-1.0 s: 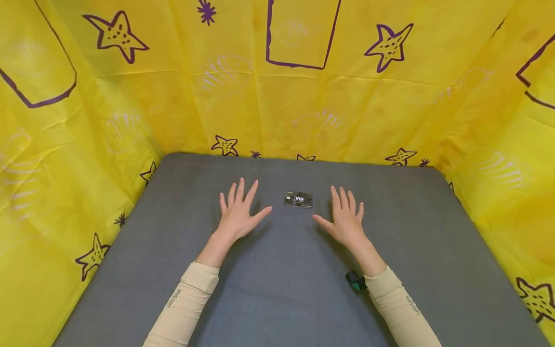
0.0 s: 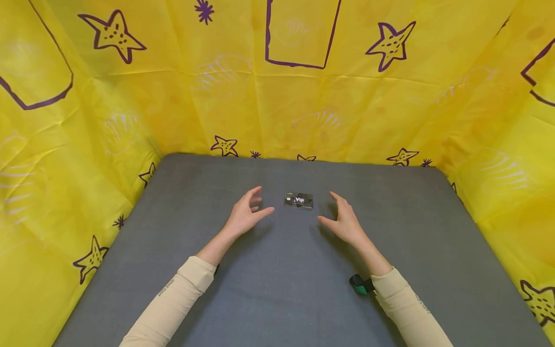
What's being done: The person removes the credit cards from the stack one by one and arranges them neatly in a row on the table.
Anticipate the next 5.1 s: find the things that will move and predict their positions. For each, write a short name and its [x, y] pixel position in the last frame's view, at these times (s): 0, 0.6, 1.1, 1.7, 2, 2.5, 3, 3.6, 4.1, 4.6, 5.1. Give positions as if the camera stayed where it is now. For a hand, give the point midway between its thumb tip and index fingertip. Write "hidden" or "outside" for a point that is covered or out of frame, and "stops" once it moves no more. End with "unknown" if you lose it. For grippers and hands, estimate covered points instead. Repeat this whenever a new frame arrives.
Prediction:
black VIP card: [299, 200] [299, 200] [299, 200] [299, 200] [299, 200] [299, 200] [299, 200] [299, 199] [299, 200] [295, 201] [286, 208]
left hand: [263, 198] [273, 204] [276, 205] [282, 202] [284, 201] [285, 201] [286, 201] [286, 200] [286, 200] [282, 202] [271, 209]
right hand: [323, 205] [319, 206] [314, 206] [311, 203] [308, 202] [307, 203] [307, 203] [308, 202] [308, 203] [304, 204] [295, 211]

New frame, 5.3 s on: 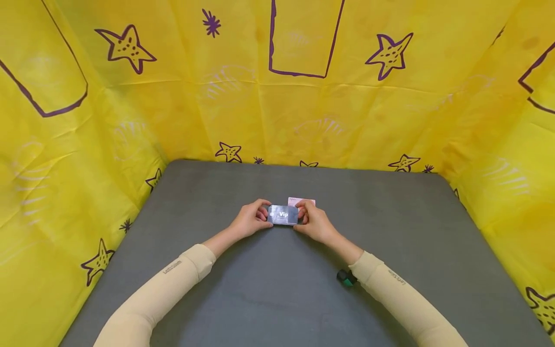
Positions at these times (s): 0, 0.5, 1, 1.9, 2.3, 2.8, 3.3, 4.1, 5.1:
black VIP card: [283, 215] [266, 225] [249, 231] [221, 240] [215, 241] stops
left hand: [268, 217] [251, 227] [233, 233] [204, 243] [198, 243] [198, 243] [198, 243] [198, 242] [215, 241]
right hand: [292, 219] [276, 229] [258, 235] [230, 246] [223, 246] [224, 245] [224, 245] [224, 245] [234, 241]

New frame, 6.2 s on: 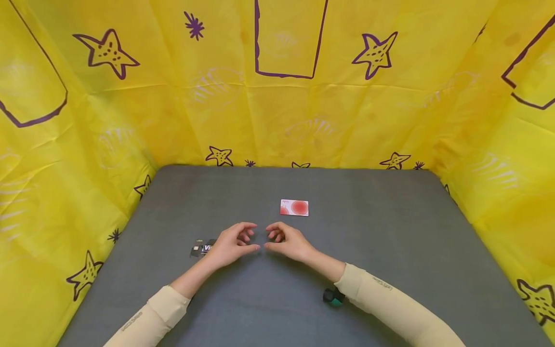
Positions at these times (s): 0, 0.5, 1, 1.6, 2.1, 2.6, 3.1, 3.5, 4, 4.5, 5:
left hand: [253, 239] [265, 240] [275, 239] [279, 229] [279, 219] [277, 213] [279, 208] stops
right hand: [262, 240] [279, 238] [295, 235] [304, 226] [305, 218] [303, 212] [303, 209] stops

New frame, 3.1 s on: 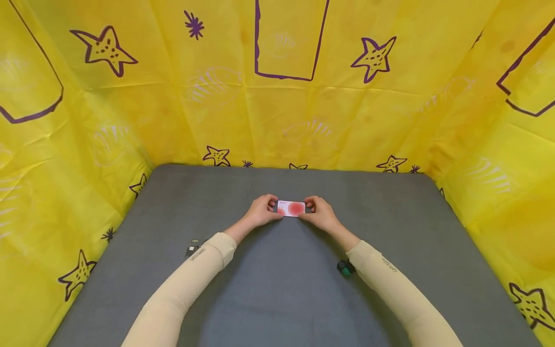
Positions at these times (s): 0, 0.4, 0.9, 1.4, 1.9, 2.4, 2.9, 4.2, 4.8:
red and white card: [291, 208] [292, 209] [292, 208] [292, 207] [292, 207] [291, 207] [291, 207] [282, 222] [274, 233]
left hand: [276, 209] [277, 210] [278, 209] [278, 209] [279, 208] [279, 208] [278, 208] [268, 223] [259, 235]
right hand: [300, 210] [300, 211] [299, 211] [299, 211] [299, 209] [300, 209] [300, 210] [292, 226] [284, 237]

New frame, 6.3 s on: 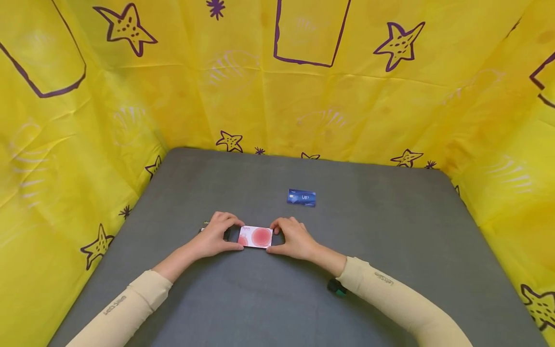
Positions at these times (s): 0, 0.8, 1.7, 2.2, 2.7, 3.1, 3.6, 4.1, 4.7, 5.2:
left hand: [239, 239] [233, 236] [232, 235] [232, 235] [235, 235] [247, 236] [262, 239] [277, 240] [287, 232] [288, 222]
right hand: [265, 243] [258, 240] [257, 239] [257, 239] [261, 239] [269, 237] [279, 238] [288, 240] [302, 236] [309, 225]

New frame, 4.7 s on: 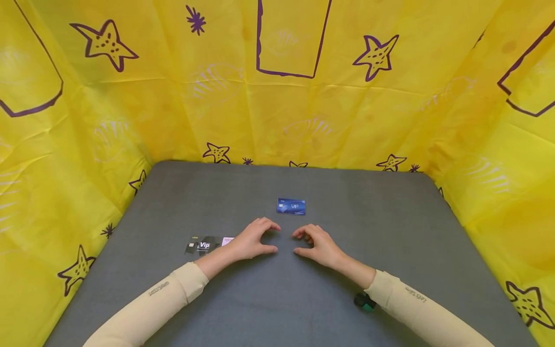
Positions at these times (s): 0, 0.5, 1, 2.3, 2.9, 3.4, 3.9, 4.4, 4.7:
left hand: [276, 242] [277, 231] [277, 219] [278, 206] stops
right hand: [291, 245] [298, 233] [299, 221] [297, 209] stops

